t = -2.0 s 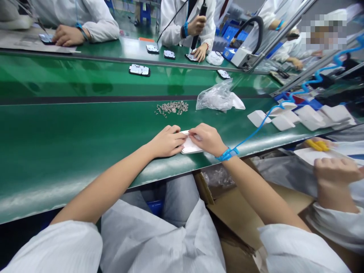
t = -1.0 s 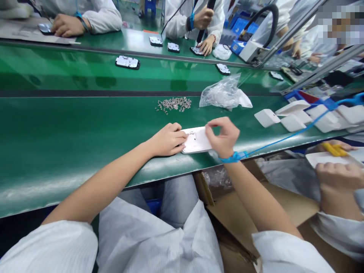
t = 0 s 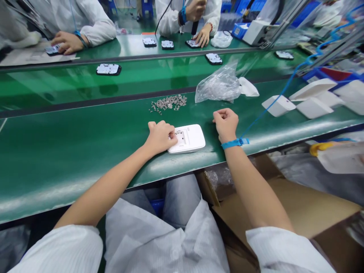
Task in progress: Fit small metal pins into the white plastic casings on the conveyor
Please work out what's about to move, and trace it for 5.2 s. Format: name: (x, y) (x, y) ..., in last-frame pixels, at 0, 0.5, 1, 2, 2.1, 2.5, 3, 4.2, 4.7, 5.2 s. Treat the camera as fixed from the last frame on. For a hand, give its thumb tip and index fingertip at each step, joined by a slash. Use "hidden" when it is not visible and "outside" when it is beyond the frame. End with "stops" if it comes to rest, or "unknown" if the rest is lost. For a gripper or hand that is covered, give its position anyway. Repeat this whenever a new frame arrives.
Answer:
white plastic casing: (187, 139) (187, 139) (187, 139) (177, 141) (179, 141) (112, 144) (25, 148) stops
white plastic casing: hidden hidden hidden (321, 142) (321, 142) (321, 142) (321, 142) (157, 131) (155, 134) (160, 137)
right hand: (214, 114)/(215, 114) (214, 113)/(215, 114) (214, 114)/(214, 115) (178, 131)/(179, 125) (179, 128)/(180, 121) (196, 121)/(196, 126) (197, 121)/(196, 125) (163, 107)/(157, 112) (164, 112)/(163, 115) (168, 101)/(169, 105)

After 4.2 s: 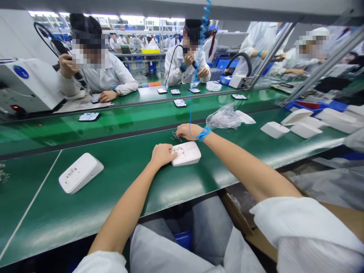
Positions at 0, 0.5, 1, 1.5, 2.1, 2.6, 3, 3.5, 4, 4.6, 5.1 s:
left hand: (176, 153)/(170, 156) (173, 156)/(167, 158) (170, 143)/(169, 146) (177, 147)/(173, 152) (177, 155)/(172, 160) (179, 154)/(175, 160) (178, 154)/(176, 159) (178, 154)/(176, 159) (180, 156)/(174, 160) (180, 156)/(174, 161) (180, 155)/(176, 158)
right hand: (184, 135)/(179, 139) (184, 139)/(182, 142) (190, 131)/(191, 133) (180, 146)/(180, 148) (183, 152)/(183, 154) (184, 152)/(185, 154) (183, 152)/(184, 156) (182, 154)/(184, 159) (199, 144)/(199, 142) (183, 150)/(187, 150) (185, 152)/(186, 151)

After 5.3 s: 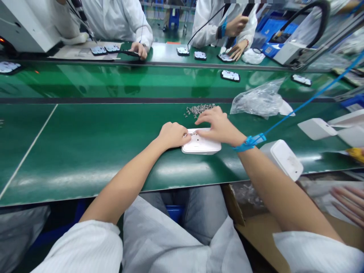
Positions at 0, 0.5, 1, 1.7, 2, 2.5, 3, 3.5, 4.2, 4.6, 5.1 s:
white plastic casing: (201, 141) (201, 141) (200, 140) (185, 131) (117, 126) (94, 127) stops
white plastic casing: (282, 159) (282, 159) (282, 159) (282, 159) (282, 159) (265, 155) (218, 151) (214, 157) (211, 158) stops
left hand: (188, 136)/(182, 138) (186, 135)/(179, 141) (188, 136)/(179, 140) (177, 128)/(165, 134) (111, 127)/(100, 130) (202, 145)/(191, 147) (209, 170)/(214, 156) (212, 166)/(208, 161) (200, 139)/(202, 137) (198, 151)/(195, 151) (199, 152)/(193, 152)
right hand: (198, 130)/(197, 128) (219, 121)/(215, 123) (217, 123)/(213, 125) (224, 117)/(220, 121) (227, 129)/(225, 125) (253, 161)/(255, 151) (213, 115)/(211, 116) (212, 119)/(212, 120) (196, 137)/(203, 137) (207, 147)/(208, 149) (206, 146)/(209, 149)

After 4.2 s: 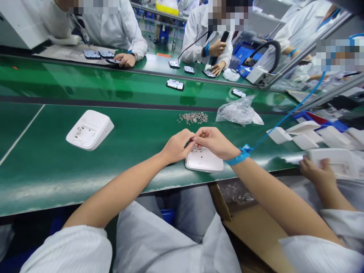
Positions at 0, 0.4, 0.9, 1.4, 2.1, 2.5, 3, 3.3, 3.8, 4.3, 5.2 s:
left hand: (194, 142)/(195, 141) (191, 153)/(188, 153) (192, 154)/(186, 155) (194, 149)/(188, 155) (193, 149)/(186, 153) (193, 149)/(186, 152) (194, 149)/(186, 153) (194, 150)/(186, 153) (193, 150)/(185, 152) (190, 146)/(181, 148) (190, 148)/(180, 150)
right hand: (190, 140)/(196, 141) (199, 149)/(200, 151) (198, 149)/(200, 151) (200, 150)/(200, 152) (203, 156)/(197, 157) (203, 156)/(196, 155) (203, 156)/(195, 155) (203, 156)/(195, 155) (201, 150)/(201, 145) (194, 146)/(199, 145) (220, 137)/(219, 131)

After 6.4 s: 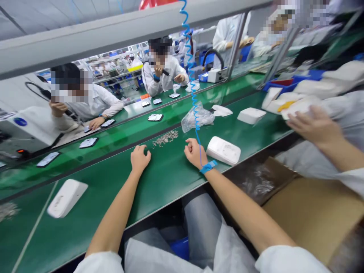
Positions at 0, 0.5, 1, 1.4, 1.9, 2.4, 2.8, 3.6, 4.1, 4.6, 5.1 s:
white plastic casing: (223, 151) (217, 149) (180, 157) (165, 161) (166, 159) (167, 160) (162, 169) (160, 170) stops
left hand: (147, 152)/(145, 148) (152, 145)/(151, 147) (151, 152)/(150, 156) (155, 155)/(155, 158) (152, 153)/(152, 157) (173, 173)/(171, 169) (159, 181)/(160, 179) stops
right hand: (187, 146)/(185, 141) (217, 145)/(222, 145) (161, 156)/(169, 155) (163, 153)/(160, 155) (168, 156)/(167, 157) (167, 152)/(169, 154) (158, 164)/(160, 165) (159, 162)/(158, 164) (158, 164)/(160, 166) stops

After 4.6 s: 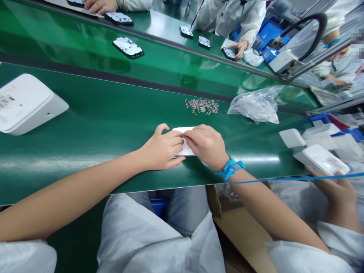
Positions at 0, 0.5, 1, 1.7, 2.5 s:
left hand: (184, 156)/(179, 153) (183, 156)/(178, 153) (185, 159)/(178, 153) (182, 156)/(177, 154) (176, 153)/(177, 152)
right hand: (187, 134)/(185, 139) (188, 134)/(185, 138) (189, 133)/(186, 130) (187, 136)/(184, 130) (178, 129)/(178, 126)

